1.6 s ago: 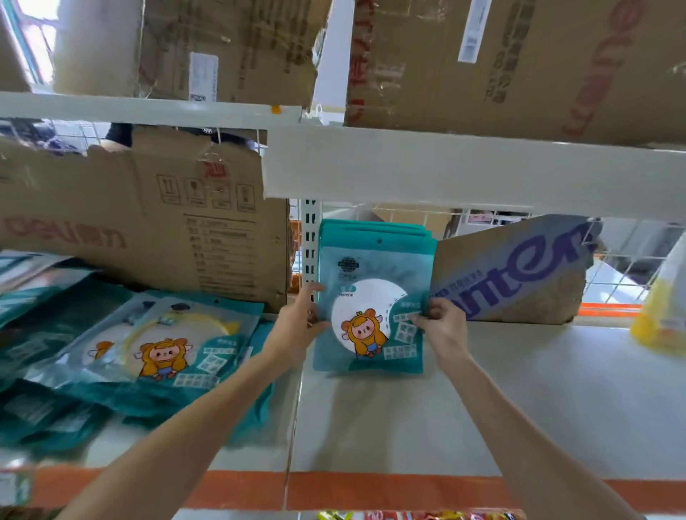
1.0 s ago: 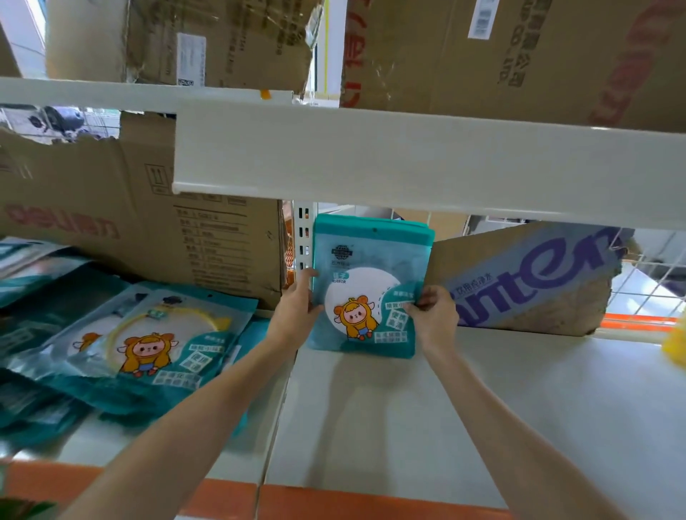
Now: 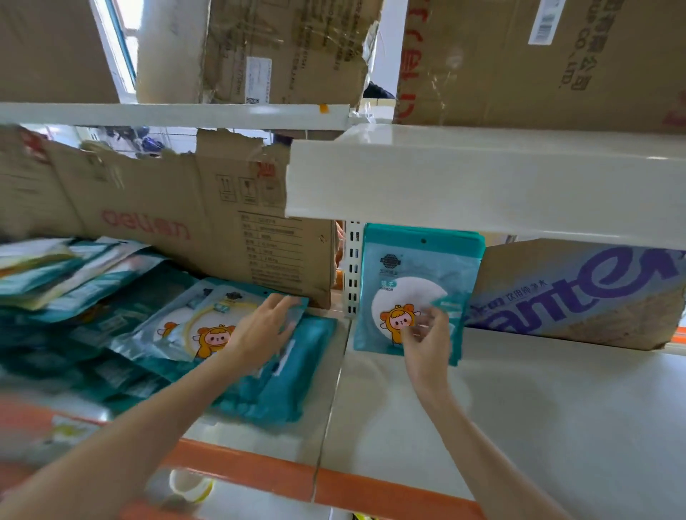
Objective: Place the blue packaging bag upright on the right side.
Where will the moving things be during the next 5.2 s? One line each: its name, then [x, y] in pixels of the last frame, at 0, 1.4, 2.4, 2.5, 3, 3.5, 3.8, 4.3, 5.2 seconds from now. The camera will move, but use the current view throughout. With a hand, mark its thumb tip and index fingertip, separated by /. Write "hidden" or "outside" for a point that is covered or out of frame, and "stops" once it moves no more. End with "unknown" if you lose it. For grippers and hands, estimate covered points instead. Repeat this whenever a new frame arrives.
teal packaging bag with yellow crown mirror: [226, 327] [221, 341] [343, 309] [367, 306] [414, 298] [410, 297] [412, 300] stops
left hand: [295, 320]/[298, 299] [187, 333]/[184, 311] [293, 328]/[292, 304] [316, 326]/[317, 300] [364, 309]/[370, 285] [363, 318]/[366, 290] [363, 323]/[365, 290] [370, 339]/[367, 292] [175, 332]/[172, 306]
right hand: [404, 324]/[418, 309] [255, 354]/[266, 332] [383, 345]/[385, 320] [409, 341]/[410, 316] [455, 333]/[457, 311] [452, 329]/[455, 307] [456, 341]/[457, 312] [449, 353]/[455, 316] [276, 348]/[277, 331]

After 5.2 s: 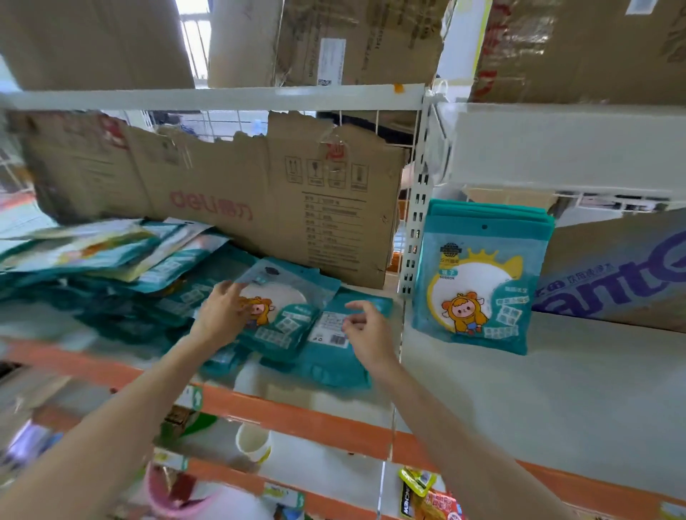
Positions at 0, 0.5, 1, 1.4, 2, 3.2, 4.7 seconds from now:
teal packaging bag with white round mirror: [275, 307] [269, 306] [255, 307] [302, 288] [472, 296] [478, 285] [481, 287]
left hand: [250, 306]/[244, 282] [236, 298]/[230, 273] [222, 296]/[232, 285] [263, 288]/[274, 271] [408, 311]/[425, 281] [427, 307]/[435, 277] [352, 324]/[359, 302]
right hand: [345, 322]/[345, 307] [298, 314]/[305, 305] [290, 317]/[295, 297] [346, 312]/[345, 286] [510, 327]/[517, 303] [520, 318]/[517, 296] [421, 337]/[414, 318]

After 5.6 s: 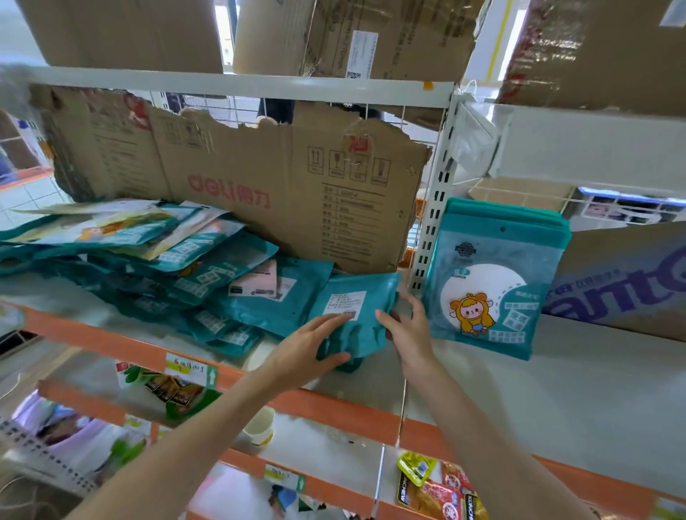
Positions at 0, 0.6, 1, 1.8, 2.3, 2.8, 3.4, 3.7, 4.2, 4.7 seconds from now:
teal packaging bag with round mirror and barcode label: [348, 314] [335, 266] [271, 300] [310, 284] [441, 293] [495, 284] [490, 284] stops
left hand: [350, 351]/[353, 308] [297, 330]/[335, 286] [239, 308]/[241, 284] [271, 318]/[250, 290] [381, 315]/[388, 300] [440, 301]/[444, 287] [448, 306]/[443, 278] [446, 306]/[441, 288] [436, 325]/[436, 290] [438, 326]/[437, 286]
right hand: [376, 312]/[394, 292] [347, 278]/[349, 254] [314, 296]/[319, 271] [345, 309]/[364, 277] [479, 327]/[497, 292] [529, 319]/[554, 291] [519, 312]/[542, 284] [523, 321]/[547, 290] [531, 327]/[549, 289] [524, 325]/[549, 287]

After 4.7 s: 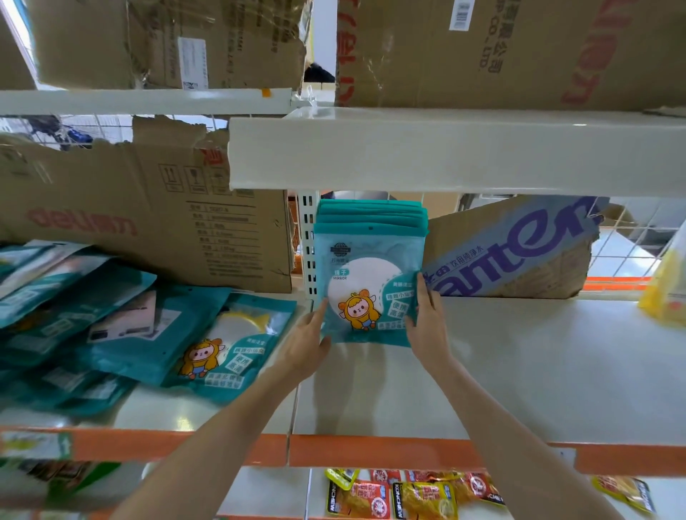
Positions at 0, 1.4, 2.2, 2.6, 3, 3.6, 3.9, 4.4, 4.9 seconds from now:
teal packaging bag with yellow crown mirror: [232, 346] [232, 346] [232, 346] [232, 344] [237, 345] [291, 326] [367, 309] [377, 293] [364, 287]
left hand: [328, 330]/[322, 290] [320, 349]/[327, 316] [216, 375]/[209, 347] [202, 376]/[215, 350] [211, 378]/[220, 363] [241, 362]/[238, 317] [314, 335]/[313, 296] [338, 315]/[322, 278] [332, 307]/[316, 280]
right hand: [407, 312]/[422, 273] [415, 333]/[424, 295] [260, 362]/[268, 342] [243, 363]/[256, 337] [253, 363]/[254, 341] [333, 350]/[329, 324] [402, 335]/[401, 312] [410, 321]/[413, 297] [403, 312]/[406, 285]

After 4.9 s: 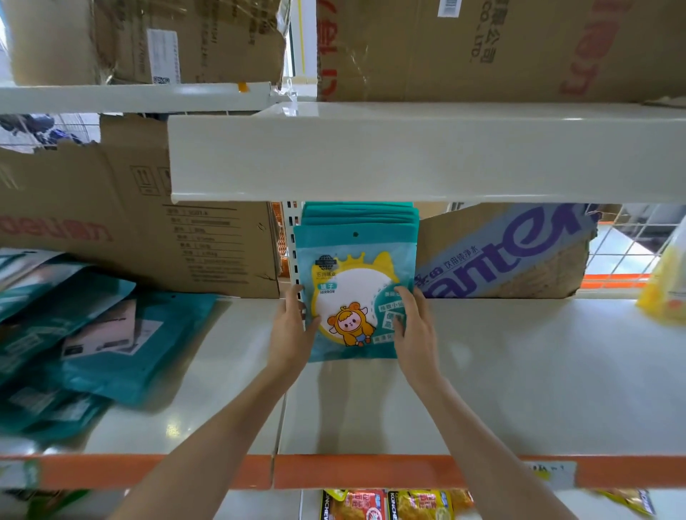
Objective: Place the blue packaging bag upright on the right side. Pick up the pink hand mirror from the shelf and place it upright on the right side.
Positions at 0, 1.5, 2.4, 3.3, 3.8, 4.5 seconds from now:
pink hand mirror: [102, 331] [102, 331] [102, 331] [105, 331] [152, 372] [170, 359]
left hand: [321, 314]/[303, 286] [318, 334]/[296, 294] [85, 393]/[69, 358] [61, 380]/[76, 359] [74, 396]/[100, 384] [75, 438]/[91, 401]
right hand: [395, 317]/[398, 289] [395, 338]/[402, 295] [176, 358]/[168, 323] [101, 354]/[106, 326] [143, 383]/[162, 369] [169, 370]/[165, 355]

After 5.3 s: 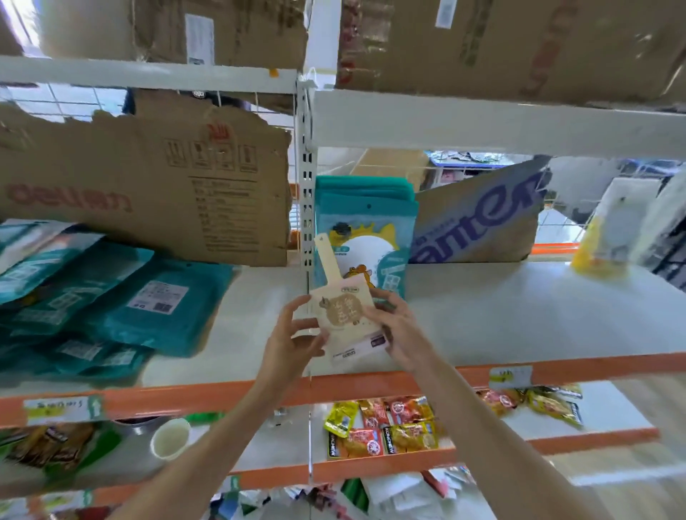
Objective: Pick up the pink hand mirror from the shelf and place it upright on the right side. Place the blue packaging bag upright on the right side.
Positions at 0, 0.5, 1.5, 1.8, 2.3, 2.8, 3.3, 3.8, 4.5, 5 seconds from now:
pink hand mirror: [346, 313] [511, 341] [595, 287] [583, 277] [549, 253] [544, 250] [540, 250] [543, 250] stops
left hand: [326, 333]/[311, 300] [480, 352]/[477, 314] [578, 295]/[568, 268] [571, 283]/[559, 259] [535, 260]/[530, 239] [531, 253]/[526, 236] [527, 257]/[524, 239] [526, 257]/[526, 238] [541, 276]/[530, 258] [427, 361]/[415, 331]
right hand: [360, 314]/[363, 297] [530, 352]/[525, 333] [609, 294]/[607, 276] [591, 282]/[589, 265] [556, 256]/[558, 241] [548, 253]/[553, 247] [546, 258]/[542, 250] [552, 260]/[548, 255] [558, 277]/[543, 254] [467, 319]/[445, 289]

